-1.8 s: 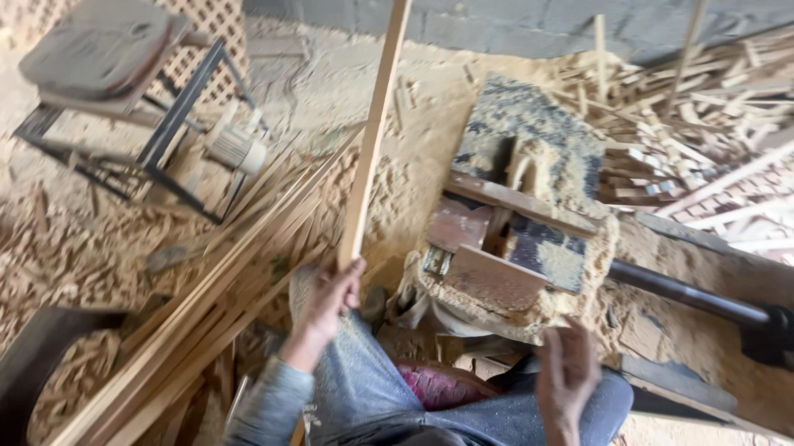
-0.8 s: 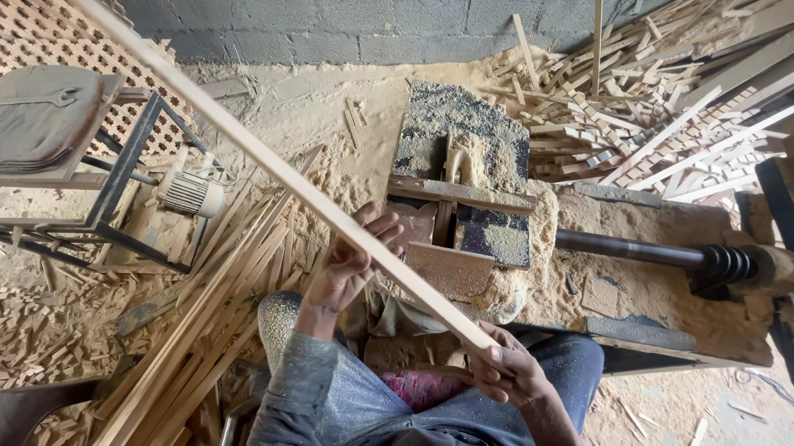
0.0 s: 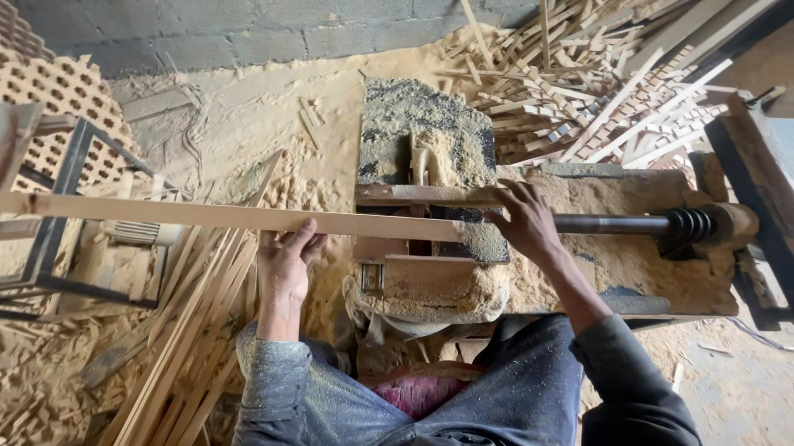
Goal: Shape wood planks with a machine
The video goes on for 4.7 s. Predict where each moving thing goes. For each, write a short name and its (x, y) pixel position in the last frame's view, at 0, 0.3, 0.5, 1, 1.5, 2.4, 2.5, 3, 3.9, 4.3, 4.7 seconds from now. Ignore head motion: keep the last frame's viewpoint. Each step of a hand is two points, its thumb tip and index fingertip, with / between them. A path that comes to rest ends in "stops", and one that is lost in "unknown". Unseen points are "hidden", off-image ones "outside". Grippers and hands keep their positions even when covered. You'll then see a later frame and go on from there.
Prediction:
long wooden slat: (211, 216) (201, 202) (199, 189) (213, 169) (222, 163) (217, 172) (217, 177) (224, 195) (245, 168) (243, 163) (237, 167)
sliding saw carriage with wooden fence: (429, 218) (430, 209) (426, 189) (426, 177) (425, 177) (428, 184) (428, 188) (428, 209) (425, 178) stops
left hand: (313, 218)/(294, 215) (299, 198)/(279, 198) (302, 183)/(281, 184) (322, 164)/(301, 169) (326, 164)/(309, 172) (383, 182)/(374, 148) (383, 187)/(373, 152) (382, 209)/(371, 173) (325, 178)/(314, 162) (355, 173)/(342, 155) (380, 178)/(369, 143)
right hand: (489, 213)/(490, 188) (482, 193)/(480, 174) (481, 173)/(476, 152) (454, 159)/(467, 138) (433, 160)/(470, 148) (436, 168)/(470, 155) (434, 173)/(470, 158) (444, 194)/(471, 177) (439, 162)/(474, 140) (454, 163)/(479, 140) (452, 166)/(477, 149)

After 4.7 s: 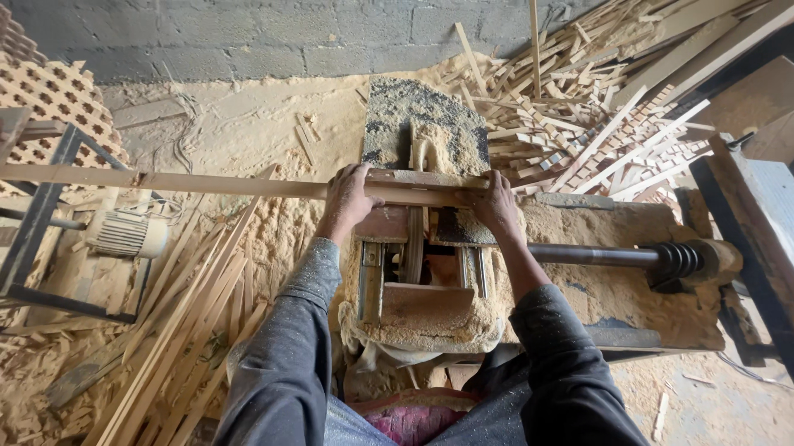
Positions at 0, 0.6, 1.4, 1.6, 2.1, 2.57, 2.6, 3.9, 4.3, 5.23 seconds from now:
long wooden slat: (238, 186) (236, 227) (253, 178) (249, 180) (283, 178) (279, 177) (280, 176) (279, 202) (314, 181) (302, 216)
sliding saw carriage with wooden fence: (427, 203) (429, 243) (427, 196) (428, 194) (428, 194) (428, 193) (429, 193) (436, 219) (433, 196) (437, 231)
left hand: (382, 202)/(372, 167) (381, 238)/(370, 205) (319, 190)/(306, 172) (322, 190)/(311, 176) (352, 190)/(340, 177) (383, 188)/(366, 153) (389, 188)/(372, 152) (397, 219)/(387, 182) (402, 194)/(387, 156) (401, 228)/(387, 198)
right hand: (455, 195)/(480, 178) (472, 232)/(490, 214) (461, 189)/(492, 165) (473, 184)/(498, 174) (503, 186)/(502, 179) (487, 185)/(499, 182) (486, 185)/(499, 182) (485, 214)/(500, 209) (510, 190)/(523, 190) (479, 226)/(501, 227)

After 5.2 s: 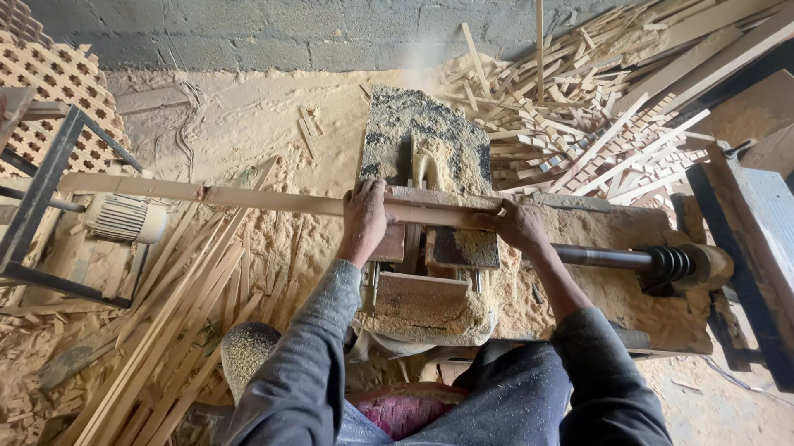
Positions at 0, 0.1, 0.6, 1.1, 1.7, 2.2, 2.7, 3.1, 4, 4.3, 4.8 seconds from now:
long wooden slat: (298, 203) (292, 209) (310, 180) (339, 177) (330, 205) (327, 201) (368, 174) (370, 186) (363, 210) (387, 178) (401, 186)
sliding saw carriage with wooden fence: (431, 223) (430, 229) (426, 198) (425, 192) (426, 221) (427, 219) (426, 187) (424, 200) (426, 223) (424, 187) (423, 195)
left hand: (395, 218)/(382, 189) (395, 225)/(382, 194) (395, 198)/(382, 161) (396, 190)/(382, 154) (393, 217)/(381, 185) (392, 211)/(379, 177) (392, 183)/(383, 149) (390, 195)/(381, 161) (388, 219)/(378, 184) (394, 187)/(380, 150) (390, 191)/(381, 156)
right hand: (471, 219)/(494, 221) (474, 226)/(494, 227) (470, 195)/(487, 186) (482, 194)/(493, 179) (473, 216)/(491, 218) (474, 209)/(493, 210) (495, 182)/(513, 170) (463, 193)/(484, 195) (471, 214)/(487, 208) (474, 181)/(495, 176) (465, 190)/(481, 189)

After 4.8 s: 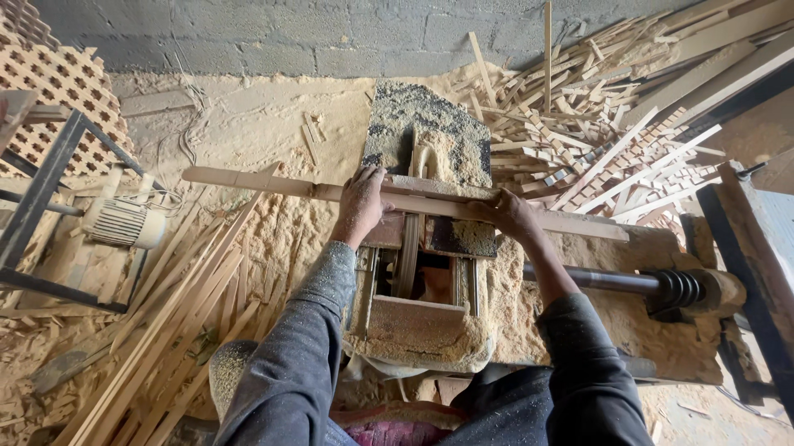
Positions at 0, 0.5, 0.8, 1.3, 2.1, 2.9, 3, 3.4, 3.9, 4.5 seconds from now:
long wooden slat: (404, 202) (402, 229) (405, 252) (420, 199) (438, 219) (438, 243) (438, 225) (469, 209) (471, 226) (475, 261)
sliding saw carriage with wooden fence: (427, 212) (427, 240) (430, 262) (429, 208) (427, 225) (429, 248) (427, 232) (428, 210) (425, 227) (428, 262)
left hand: (393, 206)/(385, 170) (390, 234)/(382, 199) (390, 255)/(380, 217) (395, 205)/(384, 168) (391, 217)/(383, 182) (387, 241)/(379, 206) (389, 225)/(380, 191) (393, 206)/(385, 171) (392, 221)/(383, 185) (389, 254)/(380, 218)
right hand: (470, 208)/(487, 207) (472, 235)/(494, 238) (474, 255)/(496, 254) (473, 201)/(494, 196) (470, 219)/(492, 222) (475, 240)/(490, 227) (473, 224)/(489, 212) (493, 208)/(513, 195) (472, 223)/(487, 222) (482, 257)/(493, 243)

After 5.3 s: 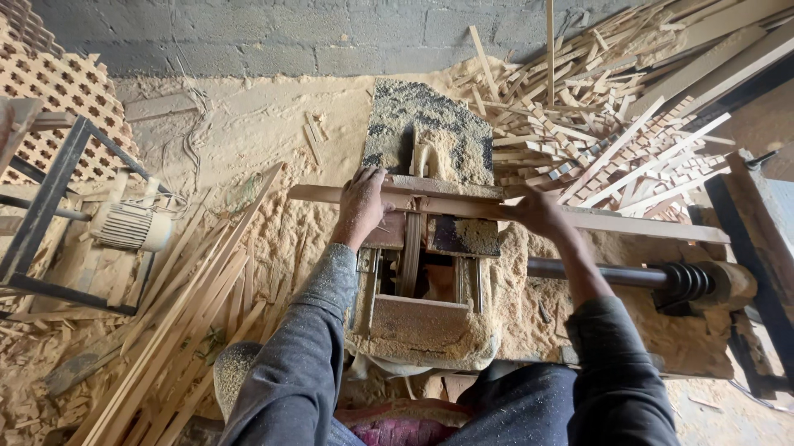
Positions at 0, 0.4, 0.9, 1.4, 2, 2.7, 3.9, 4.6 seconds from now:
long wooden slat: (506, 212) (507, 225) (507, 237) (512, 253) (509, 238) (535, 213) (549, 265) (549, 221)
sliding saw carriage with wooden fence: (431, 212) (429, 223) (427, 236) (428, 252) (431, 239) (430, 207) (430, 259) (431, 212)
left hand: (394, 207)/(386, 172) (394, 217)/(385, 183) (393, 228)/(383, 192) (392, 244)/(381, 208) (393, 231)/(383, 197) (393, 203)/(384, 168) (392, 249)/(382, 212) (397, 207)/(384, 169)
right hand: (490, 212)/(505, 196) (468, 217)/(492, 218) (469, 230)/(492, 231) (470, 248)/(494, 246) (473, 228)/(494, 225) (493, 203)/(514, 192) (472, 249)/(493, 235) (466, 206)/(490, 192)

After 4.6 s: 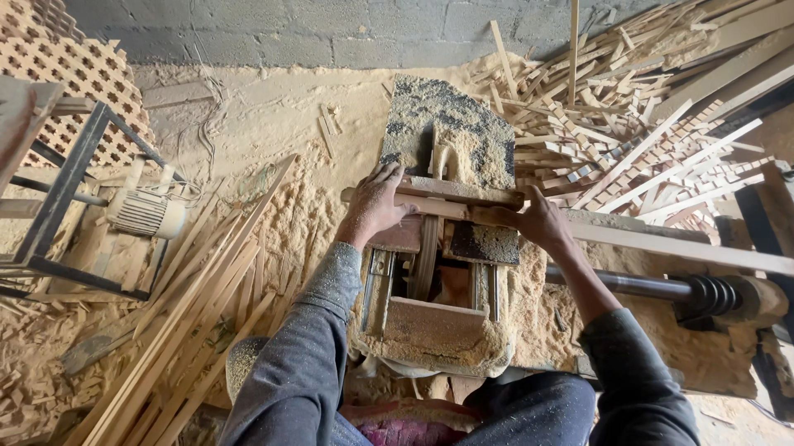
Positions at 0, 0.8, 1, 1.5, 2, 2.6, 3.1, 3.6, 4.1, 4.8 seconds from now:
long wooden slat: (573, 230) (579, 238) (585, 245) (587, 280) (582, 235) (602, 224) (610, 228) (615, 251) (625, 284) (650, 367)
sliding saw carriage with wooden fence: (449, 216) (445, 221) (444, 229) (446, 262) (445, 219) (445, 213) (444, 213) (443, 227) (442, 254) (441, 268)
left hand: (414, 209)/(403, 169) (410, 214)/(400, 175) (409, 221)/(400, 184) (404, 252)/(395, 214) (408, 212)/(398, 175) (413, 194)/(399, 169) (415, 201)/(399, 173) (412, 212)/(397, 189) (411, 239)/(393, 216) (413, 331)/(418, 314)
right hand: (486, 211)/(511, 197) (480, 222)/(505, 213) (483, 229)/(509, 221) (485, 257)/(512, 248) (483, 214)/(510, 197) (497, 208)/(528, 194) (510, 213)/(541, 191) (486, 226)/(504, 226) (492, 253)/(511, 248) (529, 348)/(570, 335)

